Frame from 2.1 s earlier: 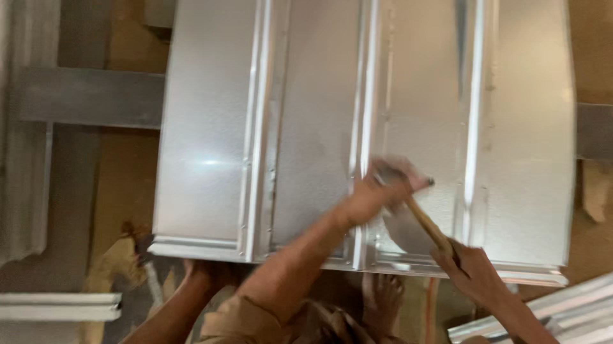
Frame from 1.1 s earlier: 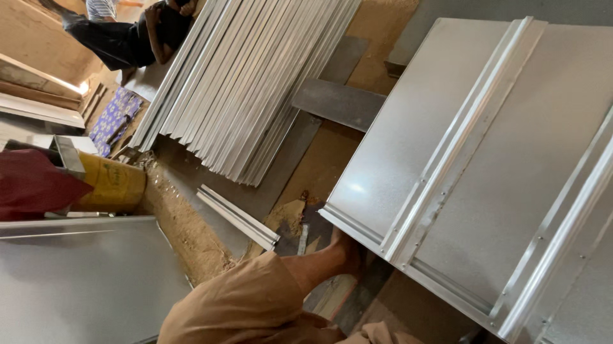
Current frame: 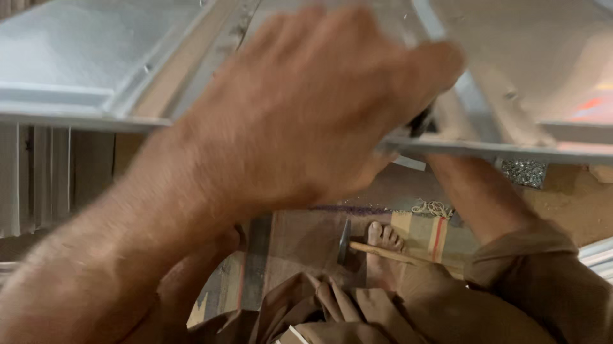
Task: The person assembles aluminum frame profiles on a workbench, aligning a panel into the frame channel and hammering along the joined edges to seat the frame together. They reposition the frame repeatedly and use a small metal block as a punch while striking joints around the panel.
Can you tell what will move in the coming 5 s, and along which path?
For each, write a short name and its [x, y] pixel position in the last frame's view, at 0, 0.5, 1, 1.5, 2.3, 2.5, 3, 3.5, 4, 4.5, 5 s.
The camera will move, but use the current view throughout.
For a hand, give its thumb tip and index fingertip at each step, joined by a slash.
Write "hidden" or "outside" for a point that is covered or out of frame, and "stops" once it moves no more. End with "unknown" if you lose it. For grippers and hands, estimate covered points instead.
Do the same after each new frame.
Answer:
ribbed sheet-metal panel: [441, 33] [369, 106] [364, 119] [364, 106] [364, 106] [364, 106] [364, 106] [364, 106] [378, 113] [353, 81] [396, 57]
wooden-handled hammer: [388, 253] [382, 264] [379, 270] [383, 90] [450, 45] [397, 78] [490, 83] [355, 271] [354, 256] stops
small dark metal punch: [420, 120] [367, 188] [344, 218] [331, 234] [362, 78] [359, 83] [370, 71] [276, 173] [290, 224] [277, 156] [288, 130]
left hand: [378, 107]/[400, 91] [339, 221]/[365, 199] [330, 220]/[346, 207] [336, 237]/[335, 220] [362, 87]/[359, 80] [366, 88]/[363, 77] [369, 83]/[368, 73] [294, 194]/[280, 170] [278, 218]/[292, 200] [225, 133]/[250, 124] [203, 110]/[224, 122]
right hand: [387, 84]/[379, 89] [378, 217]/[386, 206] [415, 286]/[429, 277] [402, 127]/[419, 140] [459, 125]/[462, 146] [426, 136]/[446, 153] [525, 103]/[501, 111] [389, 283]/[411, 286] [395, 218]/[391, 221] [360, 101]/[352, 104] [324, 51]/[329, 55]

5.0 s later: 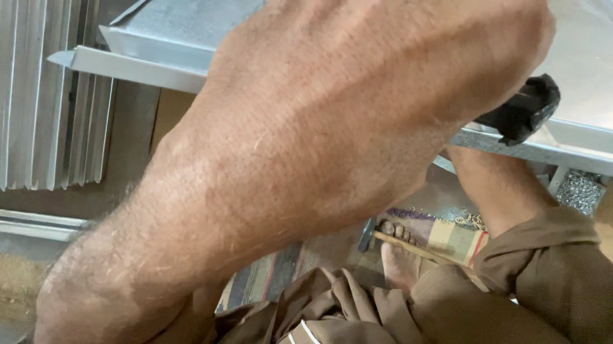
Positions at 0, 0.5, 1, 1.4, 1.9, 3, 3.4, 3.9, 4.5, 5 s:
ribbed sheet-metal panel: [579, 48] [467, 110] [467, 102] [467, 102] [467, 102] [467, 102] [474, 96] [512, 49] [469, 98] [448, 107]
wooden-handled hammer: [412, 247] [393, 243] [401, 207] [421, 81] [532, 40] [390, 272] [393, 251] [393, 251] [393, 251] [386, 245]
small dark metal punch: [520, 110] [343, 224] [341, 224] [340, 45] [376, 65] [359, 128] [374, 129] [433, 133] [350, 233] [324, 177]
left hand: [390, 71]/[413, 90] [331, 215]/[333, 213] [330, 226]/[329, 217] [348, 49]/[348, 40] [383, 69]/[378, 60] [383, 136]/[366, 132] [326, 211]/[331, 207] [404, 100]/[416, 94] [336, 216]/[340, 215] [319, 213]/[319, 212]
right hand: [414, 34]/[409, 39] [404, 260]/[419, 254] [421, 234]/[435, 239] [431, 117]/[443, 130] [506, 103]/[508, 119] [422, 283]/[448, 287] [425, 241]/[421, 237] [390, 106]/[386, 106] [399, 238]/[403, 235] [414, 261]/[420, 255]

